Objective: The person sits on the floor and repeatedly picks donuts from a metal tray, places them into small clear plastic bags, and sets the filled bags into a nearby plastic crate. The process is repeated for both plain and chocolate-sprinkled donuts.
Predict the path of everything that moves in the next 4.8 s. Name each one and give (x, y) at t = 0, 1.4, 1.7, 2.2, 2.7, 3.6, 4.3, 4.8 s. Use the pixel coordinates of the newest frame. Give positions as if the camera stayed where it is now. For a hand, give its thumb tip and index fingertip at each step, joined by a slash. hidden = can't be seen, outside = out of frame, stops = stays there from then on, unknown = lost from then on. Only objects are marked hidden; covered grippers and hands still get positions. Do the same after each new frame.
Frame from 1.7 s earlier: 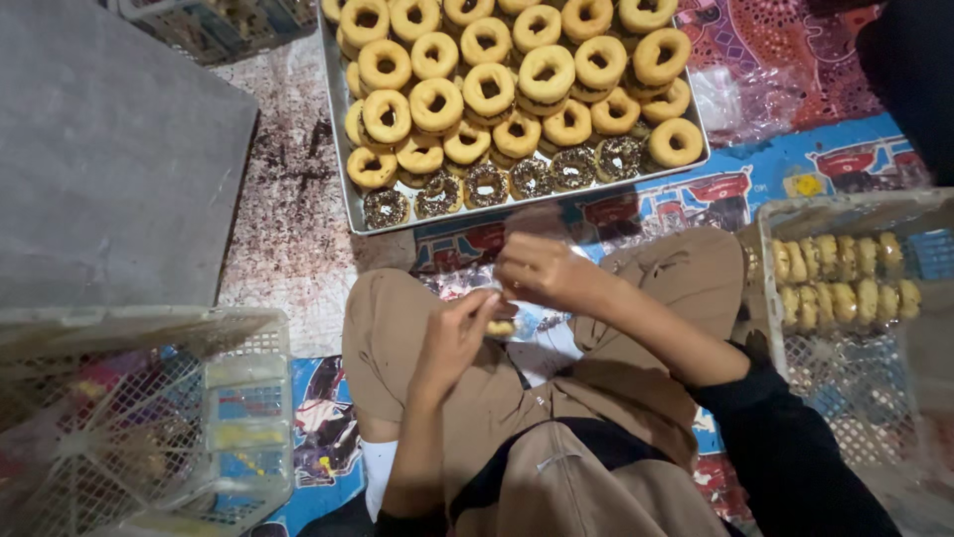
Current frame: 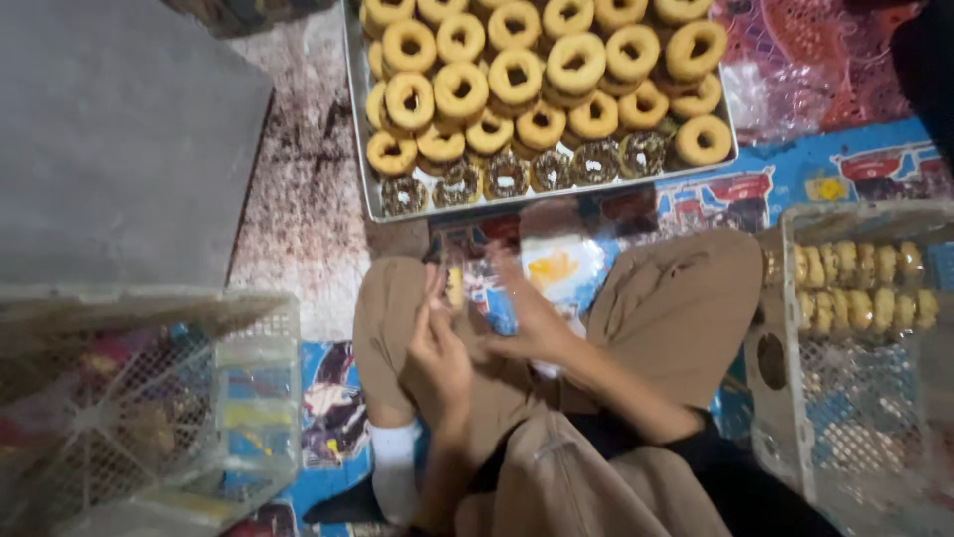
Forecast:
donut in clear bag: (455, 283) (476, 287) (483, 254) stops
chocolate-sprinkled donut: (704, 142) (704, 142) (704, 142) (704, 142) (704, 142) (501, 266) (552, 343) (495, 283)
clear plastic bag with yellow logo: hidden (537, 281) (542, 276) (568, 277) (527, 237) (487, 260) (547, 337) (493, 282)
left hand: (434, 313)/(437, 290) (459, 296)/(449, 305) (519, 272)/(505, 263) (567, 250)/(566, 256) (501, 223)/(502, 216) (462, 248)/(468, 225) (535, 306)/(539, 305) (487, 306)/(460, 274)
right hand: (502, 319)/(515, 242) (540, 268)/(547, 263) (551, 265)/(550, 253) (587, 272)/(576, 262) (608, 233)/(614, 215) (537, 272)/(540, 256) (551, 308)/(538, 287) (500, 319)/(505, 262)

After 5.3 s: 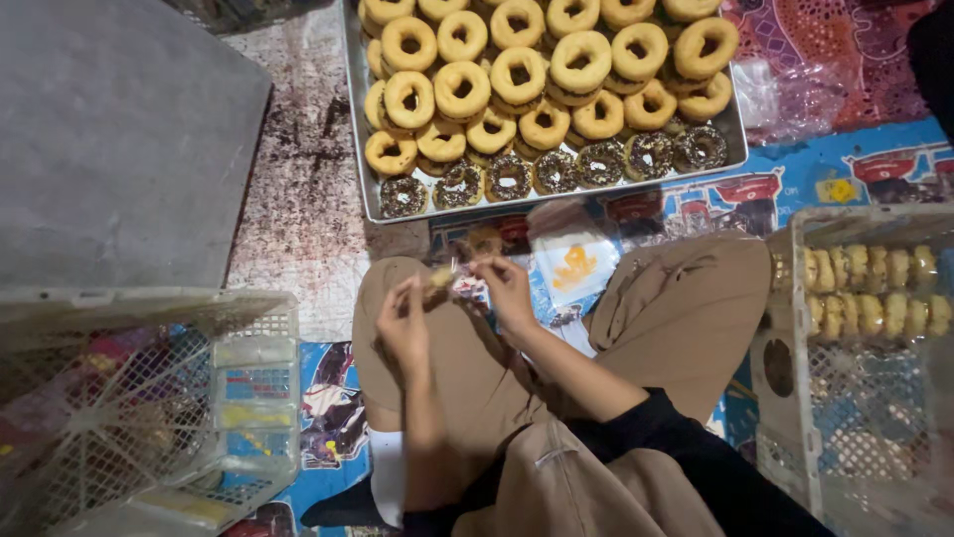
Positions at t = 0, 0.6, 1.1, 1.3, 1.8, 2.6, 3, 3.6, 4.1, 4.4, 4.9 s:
chocolate-sprinkled donut: (438, 280) (425, 326) (452, 316) (481, 250) (486, 250) (486, 250) (486, 250) (486, 250) (486, 250) (486, 250) (527, 273)
chocolate-sprinkled donut: (410, 100) (410, 100) (410, 100) (410, 100) (410, 100) (415, 109) (424, 264) (565, 338) (489, 363) (453, 304) (479, 265)
clear plastic bag with yellow logo: (441, 280) (424, 323) (451, 320) (480, 251) (486, 250) (486, 250) (486, 250) (486, 250) (486, 250) (486, 250) (527, 273)
clear plastic bag with yellow logo: hidden hidden hidden (556, 281) (575, 262) (341, 270) (417, 257) (562, 332) (489, 357) (452, 304) (479, 265)
left hand: (418, 290)/(422, 289) (381, 283)/(386, 284) (434, 307)/(422, 314) (475, 255)/(460, 261) (574, 266)/(571, 264) (313, 277)/(329, 259) (402, 264)/(388, 225) (536, 320)/(531, 313) (455, 297)/(463, 297) (428, 302)/(427, 308) (466, 255)/(449, 260)
right hand: (474, 277)/(471, 278) (431, 284)/(430, 279) (523, 287)/(522, 288) (557, 240)/(558, 225) (584, 282)/(580, 273) (430, 147)/(423, 101) (468, 295)/(469, 223) (578, 308)/(558, 284) (589, 294)/(574, 244) (479, 301)/(478, 307) (483, 255)/(507, 254)

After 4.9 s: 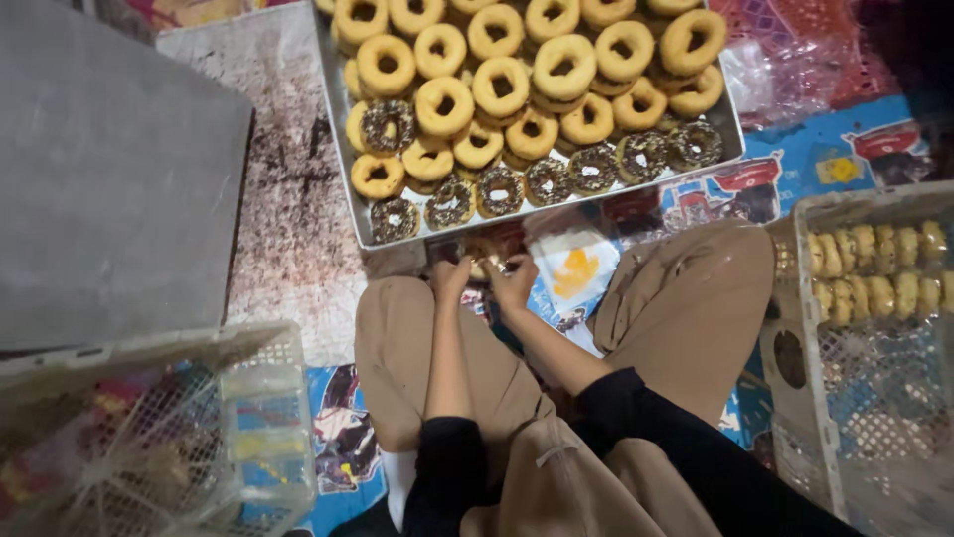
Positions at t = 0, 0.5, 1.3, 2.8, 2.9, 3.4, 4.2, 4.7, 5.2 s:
donut in clear bag: hidden (586, 285) (818, 350) hidden hidden hidden (834, 376) stops
chocolate-sprinkled donut: (530, 272) (586, 304) hidden hidden hidden hidden hidden hidden hidden
chocolate-sprinkled donut: (481, 264) (587, 324) hidden hidden hidden hidden hidden hidden hidden
chocolate-sprinkled donut: (444, 106) (444, 106) (444, 106) (444, 106) (463, 108) (498, 301) (520, 287) (528, 305) (524, 321)
clear plastic bag with yellow logo: (530, 272) (586, 304) hidden hidden hidden hidden hidden hidden hidden
clear plastic bag with yellow logo: (481, 264) (584, 324) hidden hidden hidden hidden hidden hidden hidden
clear plastic bag with yellow logo: hidden hidden hidden (413, 292) (395, 298) (476, 283) (519, 285) (527, 306) (522, 323)
left hand: (468, 254)/(450, 260) (548, 347)/(522, 287) (603, 316)/(606, 302) (384, 293)/(398, 269) (360, 298)/(376, 279) (431, 285)/(439, 258) (450, 302)/(465, 274) (549, 349)/(538, 349) (543, 371)/(538, 357)
right hand: (485, 254)/(509, 252) (582, 340)/(595, 269) (815, 368)/(806, 364) (460, 253)/(443, 240) (450, 152)/(443, 117) (503, 331)/(540, 256) (525, 317)/(533, 270) (560, 357)/(555, 337) (571, 358)/(567, 344)

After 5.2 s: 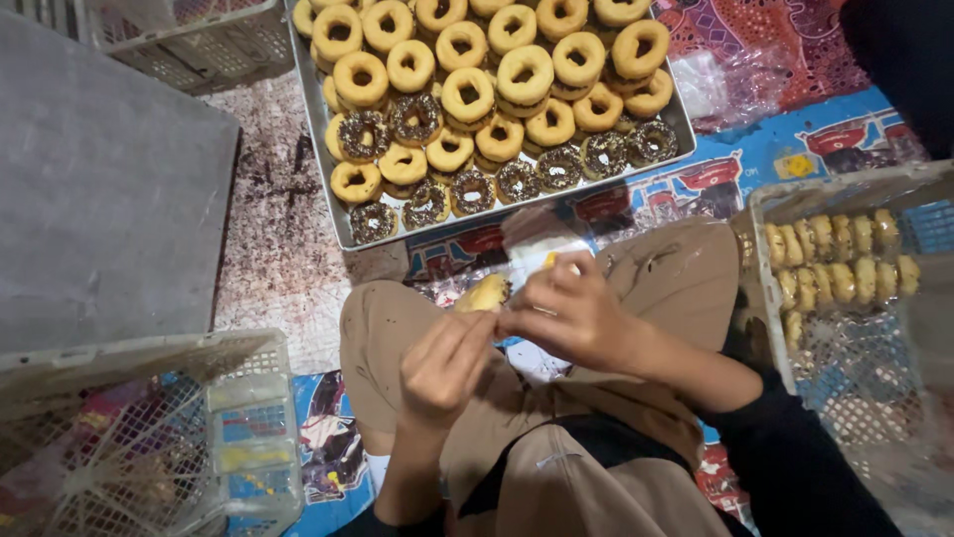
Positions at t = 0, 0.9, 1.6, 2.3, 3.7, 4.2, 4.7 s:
chocolate-sprinkled donut: (484, 295) (450, 288) (475, 257) stops
chocolate-sprinkled donut: (467, 94) (467, 94) (467, 94) (460, 91) (503, 274) (457, 329) (457, 298)
clear plastic bag with yellow logo: (484, 298) (448, 292) (475, 257) stops
clear plastic bag with yellow logo: hidden (537, 277) (544, 268) (386, 278) (501, 277) (457, 320) (456, 301)
left hand: (491, 325)/(483, 309) (427, 296)/(423, 298) (537, 272)/(507, 254) (346, 278)/(354, 271) (511, 323)/(501, 318) (429, 267)/(434, 269) (430, 302)/(426, 309)
right hand: (526, 319)/(519, 304) (530, 257)/(530, 247) (532, 255)/(524, 246) (436, 111)/(474, 83) (526, 325)/(517, 309) (515, 294)/(505, 261) (519, 271)/(520, 270)

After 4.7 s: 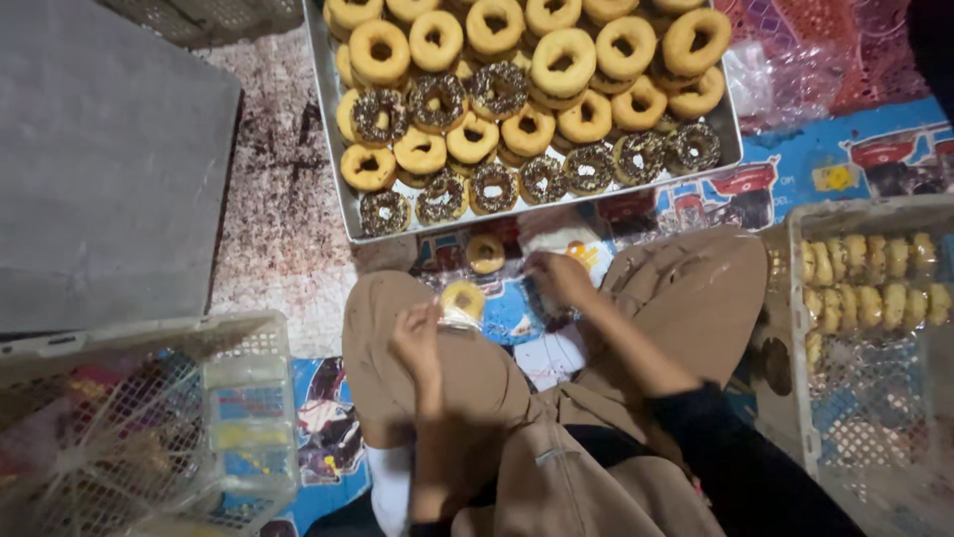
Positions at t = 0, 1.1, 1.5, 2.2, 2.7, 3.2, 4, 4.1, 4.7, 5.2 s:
chocolate-sprinkled donut: (462, 301) (481, 265) (481, 265) (481, 265) (481, 265) (481, 265) (481, 265) hidden hidden hidden
chocolate-sprinkled donut: (562, 61) (562, 61) (544, 76) (504, 293) (449, 309) (517, 308) (467, 377) (472, 365) (460, 278) (486, 271)
clear plastic bag with yellow logo: (461, 304) (481, 265) (481, 265) (481, 265) (481, 265) (481, 265) (481, 265) hidden hidden hidden
clear plastic bag with yellow logo: hidden (596, 240) (409, 261) (441, 278) (403, 296) (517, 306) (469, 376) (470, 358) (460, 281) (486, 271)
left hand: (436, 308)/(431, 314) (571, 307)/(542, 264) (377, 260)/(392, 248) (415, 277)/(427, 262) (438, 304)/(417, 236) (470, 308)/(449, 265) (458, 331)/(460, 328) (436, 295)/(438, 292) (443, 291)/(438, 299) (479, 253)/(451, 260)
right hand: (528, 276)/(529, 276) (557, 301)/(551, 248) (524, 89)/(569, 58) (512, 311)/(531, 280) (491, 337)/(491, 298) (525, 332)/(525, 322) (595, 291)/(599, 252) (552, 313)/(542, 265) (471, 278)/(478, 281) (490, 246)/(508, 235)

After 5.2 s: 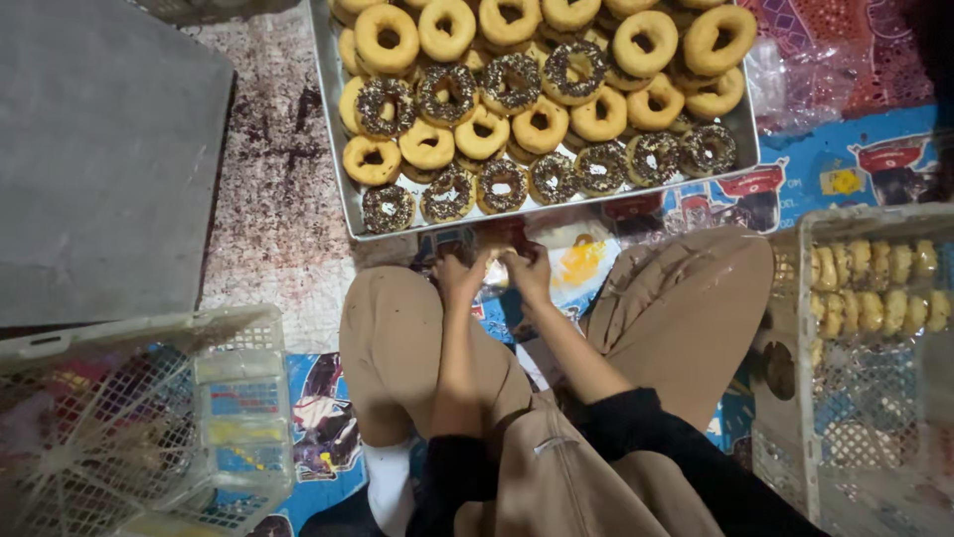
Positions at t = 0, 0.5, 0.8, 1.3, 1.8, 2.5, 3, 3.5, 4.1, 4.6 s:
chocolate-sprinkled donut: hidden (668, 376) (714, 404) hidden hidden (828, 402) stops
chocolate-sprinkled donut: hidden (667, 393) (715, 424) hidden hidden (846, 402) stops
chocolate-sprinkled donut: (495, 268) (659, 411) (704, 442) hidden hidden (862, 397) stops
chocolate-sprinkled donut: (644, 42) (644, 42) (644, 42) (644, 42) (644, 42) (644, 42) (644, 42) (644, 42) (534, 276) (494, 301)
clear plastic bag with yellow logo: hidden (668, 376) (714, 404) hidden hidden (828, 402) stops
clear plastic bag with yellow logo: hidden (667, 393) (715, 424) hidden hidden (846, 402) stops
clear plastic bag with yellow logo: (495, 268) (659, 411) (704, 442) hidden hidden (862, 397) stops
clear plastic bag with yellow logo: hidden hidden hidden hidden hidden (567, 277) (602, 298) (451, 256) (444, 256) (498, 332)
left hand: (488, 248)/(458, 253) (661, 427)/(652, 341) (711, 483)/(723, 359) (665, 360)/(648, 302) (544, 334)/(544, 312) (548, 343)/(546, 327) (608, 291)/(612, 293) (418, 232)/(434, 224) (410, 249)/(428, 218) (461, 310)/(434, 282)
right hand: (501, 243)/(520, 232) (642, 416)/(679, 349) (682, 439)/(734, 395) (849, 383)/(910, 363) (840, 311)/(860, 310) (550, 248)/(550, 228) (612, 336)/(598, 322) (547, 233)/(560, 192) (540, 313)/(563, 260) (516, 351)/(514, 337)

